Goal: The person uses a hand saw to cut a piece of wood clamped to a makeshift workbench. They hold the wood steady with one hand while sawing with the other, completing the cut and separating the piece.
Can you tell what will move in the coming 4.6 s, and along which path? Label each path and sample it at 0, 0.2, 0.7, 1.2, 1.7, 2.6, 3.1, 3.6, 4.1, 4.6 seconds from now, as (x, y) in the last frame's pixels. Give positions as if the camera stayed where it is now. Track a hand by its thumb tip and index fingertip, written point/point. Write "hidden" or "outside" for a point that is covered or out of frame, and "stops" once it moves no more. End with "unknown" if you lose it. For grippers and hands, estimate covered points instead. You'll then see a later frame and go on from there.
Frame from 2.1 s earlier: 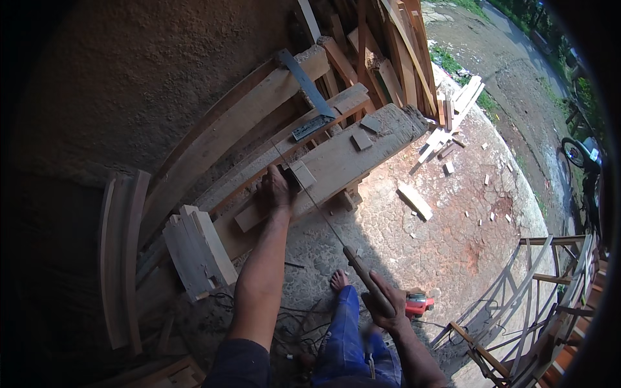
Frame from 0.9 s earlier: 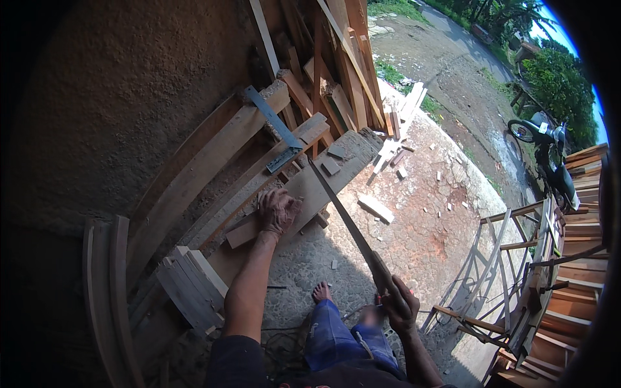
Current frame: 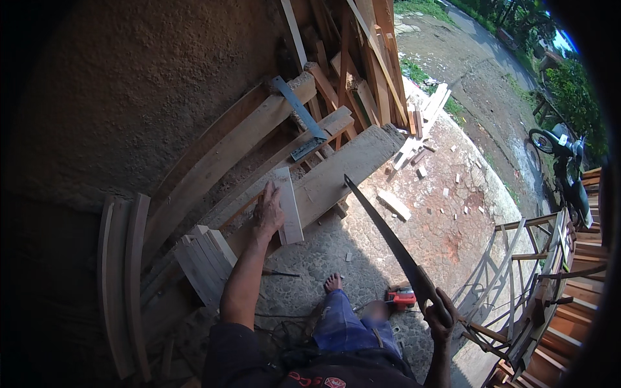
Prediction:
hand saw: (403, 257) (435, 242) (389, 238) (351, 241) (378, 228) (350, 241) (351, 243) (354, 247) (355, 249) (356, 251)
short wooden block with notched ends: (287, 206) (288, 206) (284, 208) (277, 216) stops
left hand: (282, 206)/(280, 187) (282, 223)/(297, 203) (299, 215)/(283, 189) (294, 196)/(288, 195) (289, 190)/(286, 189) (291, 186)/(285, 190) (291, 187)/(284, 192) (292, 187)/(285, 191) (291, 188)/(286, 191) (288, 191)/(284, 192)
right hand: (426, 309)/(437, 288) (439, 291)/(452, 274) (410, 298)/(419, 281) (384, 290)/(388, 271) (402, 276)/(409, 256) (379, 286)/(384, 262) (381, 290)/(387, 266) (384, 293)/(389, 270) (385, 294)/(392, 271) (387, 300)/(392, 278)

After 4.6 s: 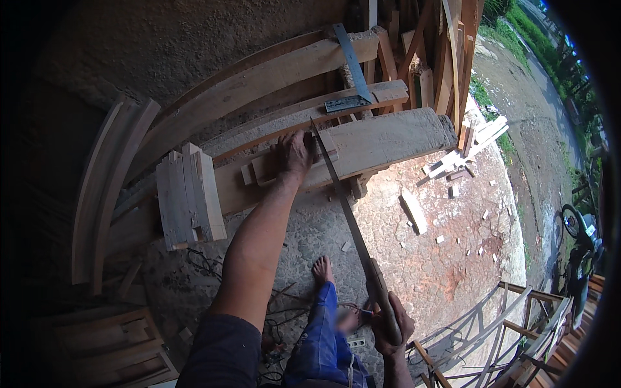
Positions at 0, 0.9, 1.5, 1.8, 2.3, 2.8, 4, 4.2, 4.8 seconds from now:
hand saw: (359, 240) (360, 251) (356, 236) (353, 219) (348, 223) (356, 239) (347, 217) (342, 181) (344, 214)
right hand: (370, 316)/(389, 292) (370, 315)/(387, 294) (368, 301)/(385, 281) (363, 292)/(379, 270) (362, 293)/(376, 273) (366, 312)/(380, 293) (361, 284)/(376, 265) (351, 245)/(366, 222) (360, 284)/(377, 263)

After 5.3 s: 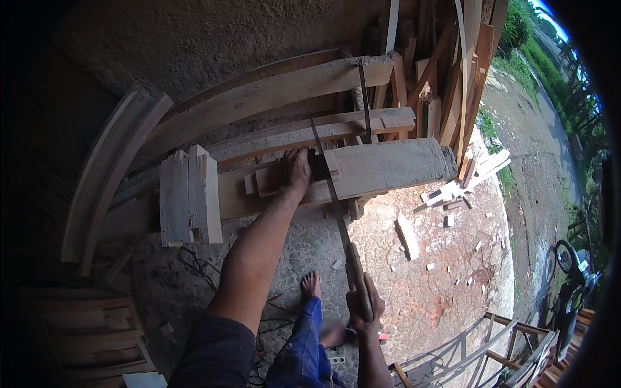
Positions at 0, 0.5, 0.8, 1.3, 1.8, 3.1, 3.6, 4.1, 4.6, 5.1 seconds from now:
hand saw: (343, 227) (344, 206) (383, 212) (352, 237) (349, 232) (347, 267) (349, 268) (383, 244) (370, 244) (364, 243)
short wooden block with notched ends: (291, 175) (293, 174) (295, 176) (286, 181) (295, 180) (291, 180) (292, 179) (307, 179) (300, 189) (302, 185)
left hand: (310, 158)/(312, 157) (311, 159)/(308, 155) (330, 178)/(319, 155) (312, 189)/(305, 165) (312, 188)/(305, 170) (308, 187)/(306, 166) (309, 186)/(306, 164) (316, 179)/(318, 159) (331, 171)/(327, 162) (330, 162)/(325, 162)
right hand: (351, 293)/(367, 276) (352, 268)/(370, 247) (377, 291)/(399, 274) (351, 311)/(374, 286) (349, 312)/(371, 283) (348, 343)/(371, 317) (350, 343)/(371, 320) (374, 351)/(404, 335) (371, 324)/(395, 306) (364, 319)/(385, 298)

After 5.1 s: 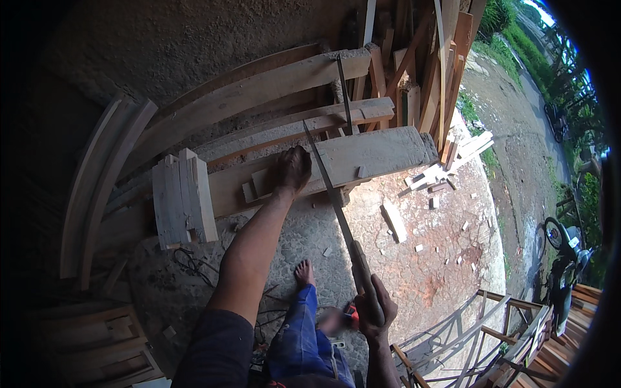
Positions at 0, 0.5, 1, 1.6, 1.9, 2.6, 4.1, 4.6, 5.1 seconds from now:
hand saw: (345, 229) (342, 228) (341, 229) (347, 242) (345, 240) (344, 219) (332, 204) (339, 220) (337, 215)
right hand: (355, 300)/(371, 278) (354, 299)/(371, 278) (351, 299)/(370, 277) (358, 310)/(378, 286) (361, 312)/(379, 288) (355, 281)/(371, 258) (336, 256)/(353, 233) (350, 286)/(369, 264) (349, 279)/(365, 257)

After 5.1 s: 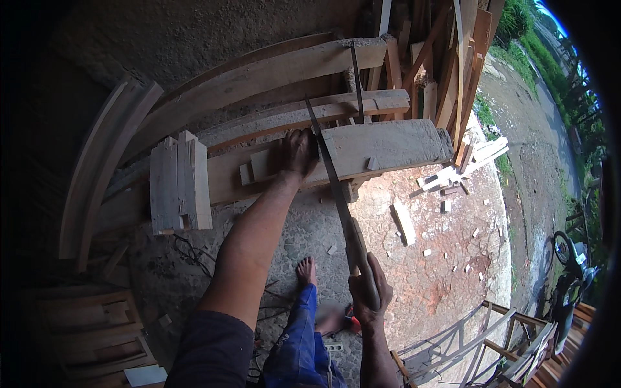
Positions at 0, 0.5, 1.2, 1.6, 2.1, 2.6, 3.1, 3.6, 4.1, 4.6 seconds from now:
hand saw: (343, 210) (346, 216) (346, 236) (350, 257) (347, 252) (346, 250) (342, 228) (346, 211) (333, 175) (334, 171)
right hand: (352, 282)/(372, 259) (351, 287)/(371, 266) (350, 300)/(371, 281) (352, 322)/(372, 305) (352, 319)/(369, 304) (350, 317)/(368, 301) (355, 297)/(373, 281) (350, 285)/(368, 265) (340, 248)/(355, 222) (339, 235)/(356, 207)

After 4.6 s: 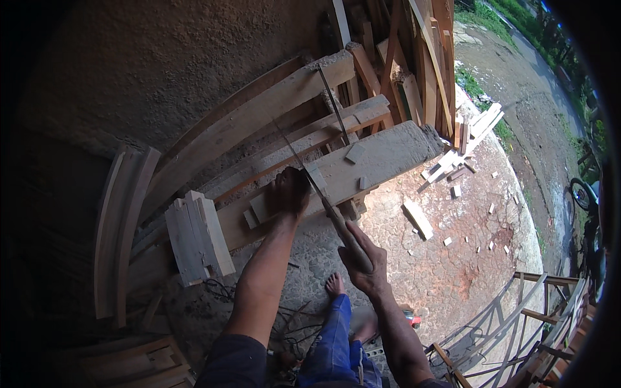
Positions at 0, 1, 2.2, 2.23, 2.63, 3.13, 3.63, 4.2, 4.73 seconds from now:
hand saw: (326, 204) (376, 232) (462, 290) (465, 286) (456, 291) (434, 253) (421, 266) (391, 252) (360, 242)
short wooden block with notched ends: (281, 197) (276, 196) (384, 240) (379, 244) (396, 235) (404, 226) stops
short plain wooden block: (219, 237) (219, 237) (219, 237) (219, 237) (219, 237) (214, 229) (234, 219) (288, 198) (286, 193)
left hand: (303, 177)/(296, 176) (325, 172)/(317, 169) (403, 235)/(383, 202) (393, 244)/(374, 213) (395, 227)/(379, 213) (244, 242)/(222, 227) (258, 237)/(230, 227) (311, 204)/(291, 174) (319, 186)/(307, 162)
right hand: (344, 258)/(353, 230) (381, 323)/(405, 301) (430, 374)/(451, 358) (430, 374)/(450, 359) (436, 363)/(450, 351) (430, 330)/(436, 315) (414, 342)/(436, 319) (389, 339)/(411, 319) (369, 314)/(390, 292)

